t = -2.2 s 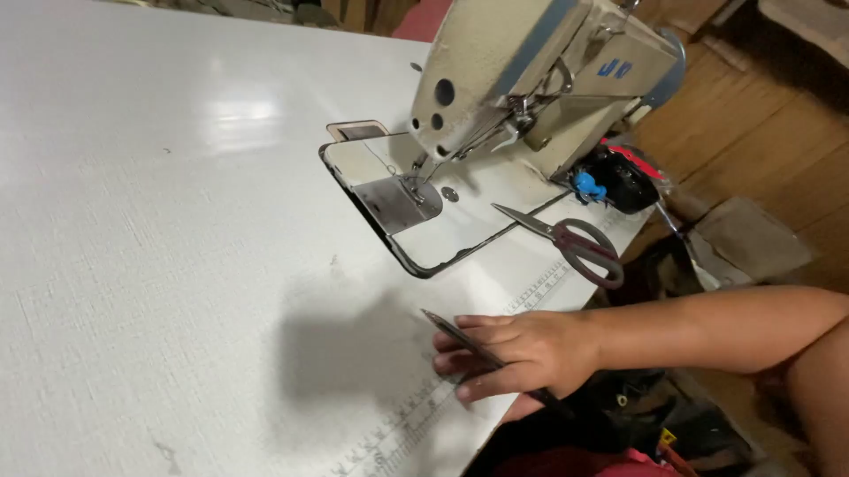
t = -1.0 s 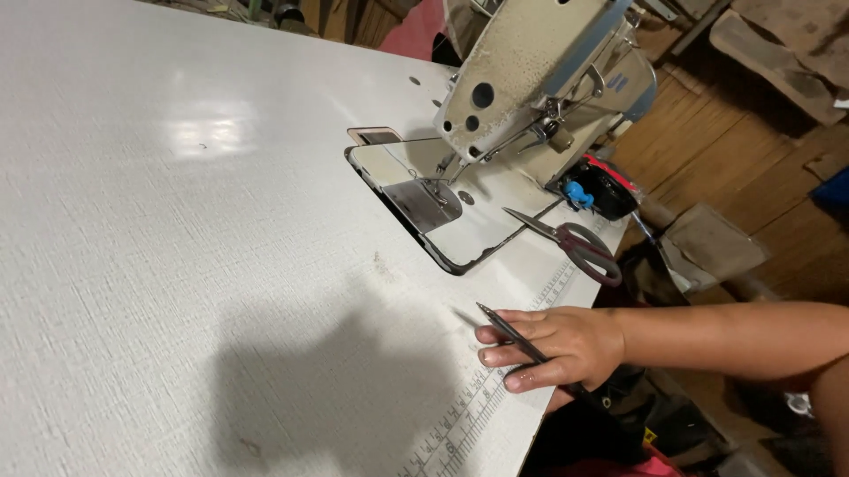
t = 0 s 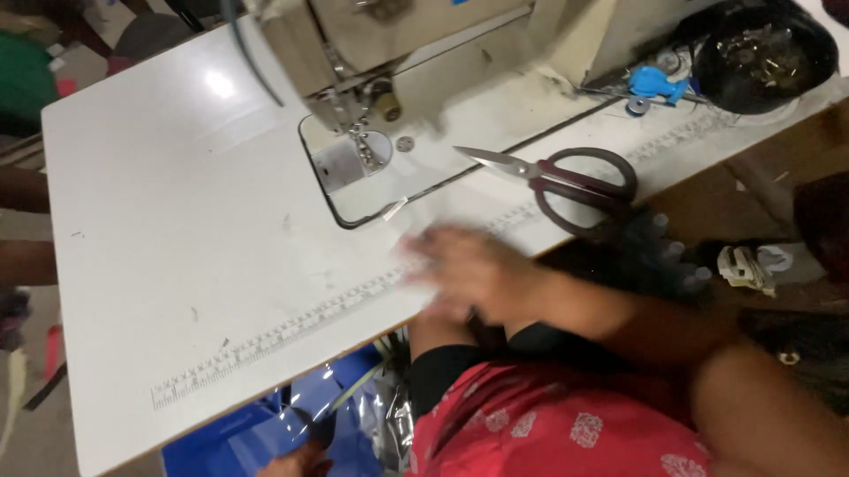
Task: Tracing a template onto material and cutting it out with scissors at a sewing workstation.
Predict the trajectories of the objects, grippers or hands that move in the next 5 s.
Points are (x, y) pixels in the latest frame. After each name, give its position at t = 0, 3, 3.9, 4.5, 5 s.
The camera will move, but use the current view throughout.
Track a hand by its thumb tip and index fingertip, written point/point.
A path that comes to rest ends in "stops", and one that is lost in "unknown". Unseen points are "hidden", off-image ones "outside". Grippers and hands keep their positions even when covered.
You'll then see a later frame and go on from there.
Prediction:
black pen: (464, 302) hidden hidden hidden (361, 267)
black bow-shaped template: hidden (314, 310) (305, 345) (346, 282) (292, 325)
white sheet of material with black reverse: hidden (260, 317) (252, 324) (296, 268) (273, 286)
right hand: (432, 302)/(407, 280) (403, 299)/(385, 291) (310, 209)/(318, 159) (326, 133)/(353, 111) (354, 307)/(324, 290)

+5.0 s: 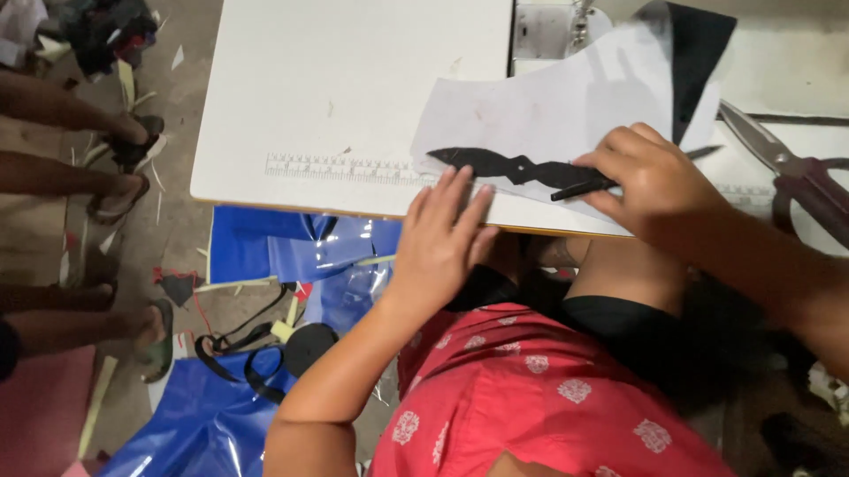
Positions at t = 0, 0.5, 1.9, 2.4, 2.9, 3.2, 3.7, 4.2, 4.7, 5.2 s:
black pen: (630, 174) (622, 171) (494, 64) (499, 71) (553, 105) (577, 111) (599, 136) (644, 187) (521, 163) (593, 156)
white sheet of material with black reverse: (577, 126) (541, 107) stops
left hand: (493, 226)/(486, 187) (513, 216)/(497, 168) (534, 224)/(521, 170) (535, 222)/(520, 170) (538, 223)/(521, 171) (549, 227)/(531, 178) (562, 231)/(550, 177) (498, 155)/(548, 176) (476, 156)/(512, 171) (489, 161)/(522, 168)
right hand: (583, 201)/(575, 164) (563, 200)/(571, 165) (445, 107)/(449, 112) (455, 111)/(467, 118) (508, 135)/(519, 140) (526, 132)/(532, 139) (552, 150)/(560, 156) (572, 192)/(572, 193) (481, 171)/(477, 171) (548, 170)/(552, 172)

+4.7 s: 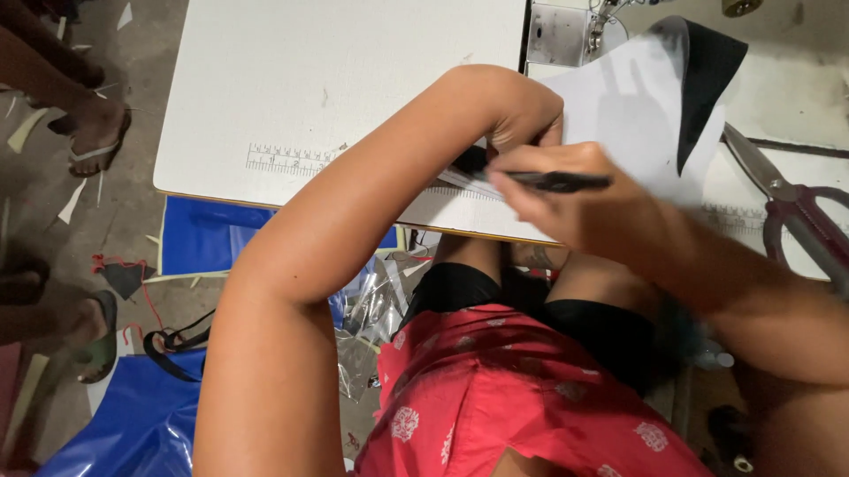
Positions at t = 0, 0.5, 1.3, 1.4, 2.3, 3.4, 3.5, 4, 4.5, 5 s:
black pen: (544, 179) (617, 175) (663, 125) (665, 128) (618, 142) (597, 58) (608, 76) (711, 139) (563, 166) (595, 132)
black bow-shaped template: (478, 162) (478, 162) (569, 120) (572, 120) (532, 145) (539, 136) stops
left hand: (485, 163)/(520, 181) (495, 168)/(529, 179) (451, 189)/(482, 159) (466, 183)/(485, 155) (534, 196)/(531, 158) (552, 209)/(553, 161) (554, 209)/(553, 161) (537, 194)/(546, 164) (507, 132)/(534, 154) (504, 138)/(524, 145)
right hand: (499, 185)/(495, 184) (566, 186)/(568, 187) (607, 160)/(637, 141) (608, 168)/(641, 149) (575, 180)/(599, 166) (536, 91)/(546, 131) (556, 101)/(557, 123) (639, 161)/(635, 173) (514, 170)/(501, 153) (553, 150)/(566, 166)

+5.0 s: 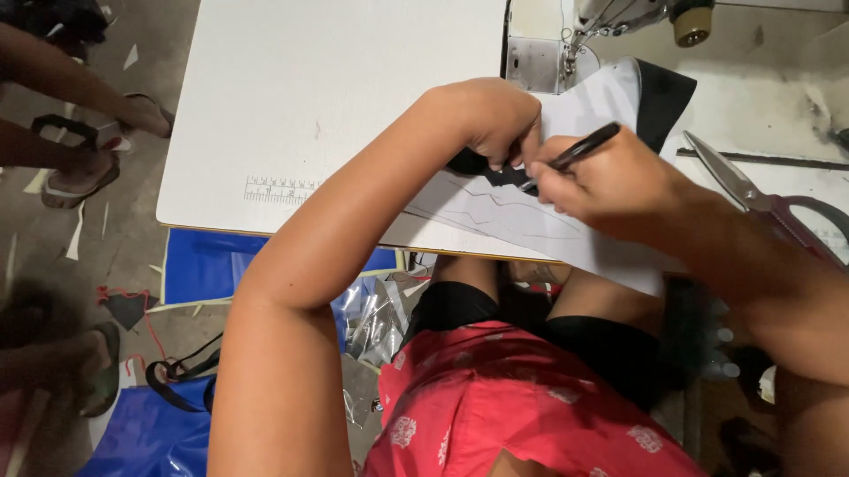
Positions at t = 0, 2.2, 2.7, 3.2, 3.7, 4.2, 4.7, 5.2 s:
black pen: (570, 156) hidden outside stops
maroon-handled scissors: (767, 211) (767, 211) (767, 211) (782, 221) (786, 338) (687, 340) (685, 354) (696, 365)
black bow-shaped template: (504, 172) hidden (845, 135) outside stops
white sheet of material with black reverse: (550, 186) (508, 225) (462, 155) (543, 227) (613, 135) (638, 191) (683, 209) (699, 216)
left hand: (490, 162)/(510, 168) (469, 245)/(459, 203) (390, 166)/(339, 129) (489, 252)/(456, 190) (561, 155)/(509, 103) (588, 220)/(542, 160) (604, 246)/(559, 151) (616, 266)/(561, 166)
right hand: (534, 173)/(548, 188) (734, 218)/(736, 186) (782, 229)/(818, 183) (755, 248)/(770, 222) (767, 297)/(704, 328) (651, 345)/(604, 337) (671, 392)/(621, 347) (677, 403)/(623, 349)

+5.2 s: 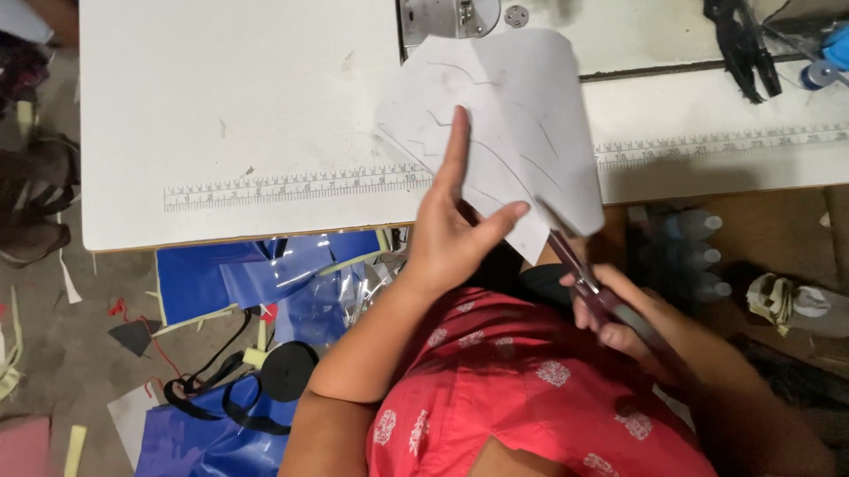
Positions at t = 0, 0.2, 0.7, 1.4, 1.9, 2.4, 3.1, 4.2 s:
maroon-handled scissors: (590, 289) (574, 277) (575, 281) (563, 276) (566, 274) (565, 276) (579, 309) (584, 285)
white sheet of material with black reverse: (497, 133) (501, 140) (523, 164) (532, 158) (543, 178) (532, 156) (528, 176) (559, 174)
left hand: (524, 205)/(453, 111) (525, 215)/(459, 122) (540, 243)/(495, 140) (510, 241)/(490, 134) (502, 260)/(519, 144) (511, 233)/(511, 138) (540, 228)/(497, 180) (519, 244)/(516, 149)
right hand: (605, 330)/(564, 287) (572, 319)/(548, 279) (572, 321)/(561, 297) (572, 330)/(538, 271) (567, 330)/(548, 282) (577, 336)/(546, 281) (571, 324)/(532, 278) (610, 341)/(542, 275)

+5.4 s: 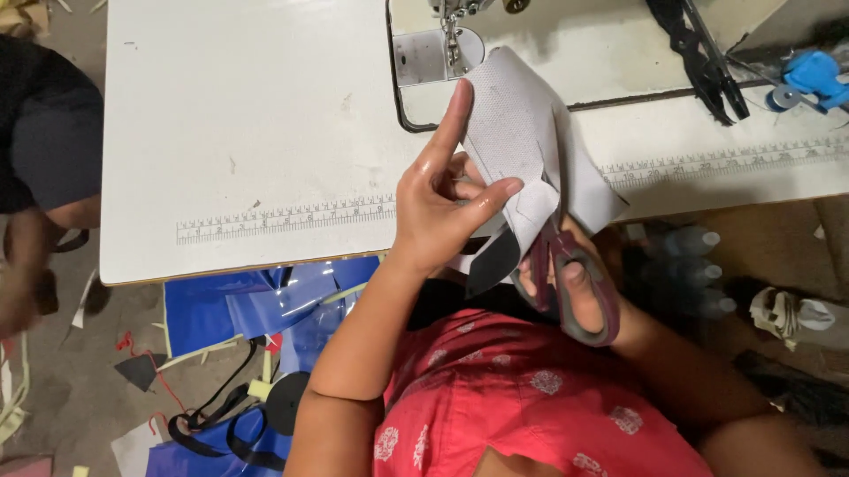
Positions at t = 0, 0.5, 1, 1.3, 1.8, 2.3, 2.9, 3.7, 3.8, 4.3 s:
maroon-handled scissors: (557, 245) (560, 218) (558, 210) (550, 211) (570, 203) (614, 167) (638, 212) (598, 289) stops
white sheet of material with black reverse: (528, 152) (533, 150) (518, 151) (520, 152) (526, 172) (521, 180) (505, 123) stops
small white piece of material: hidden hidden hidden hidden hidden hidden (584, 275) (548, 171) stops
left hand: (515, 184)/(460, 90) (494, 182)/(460, 65) (496, 186)/(445, 52) (502, 186)/(444, 55) (494, 211)/(474, 76) (528, 219)/(458, 73) (551, 293)/(572, 262) (552, 208)/(505, 133) (551, 205)/(492, 119) (549, 201)/(494, 121)
right hand: (570, 271)/(531, 251) (563, 257)/(537, 232) (555, 253)/(527, 196) (549, 251)/(542, 231) (555, 249)/(541, 192) (579, 209)/(576, 173) (601, 227)/(623, 170) (595, 339)/(564, 269) stops

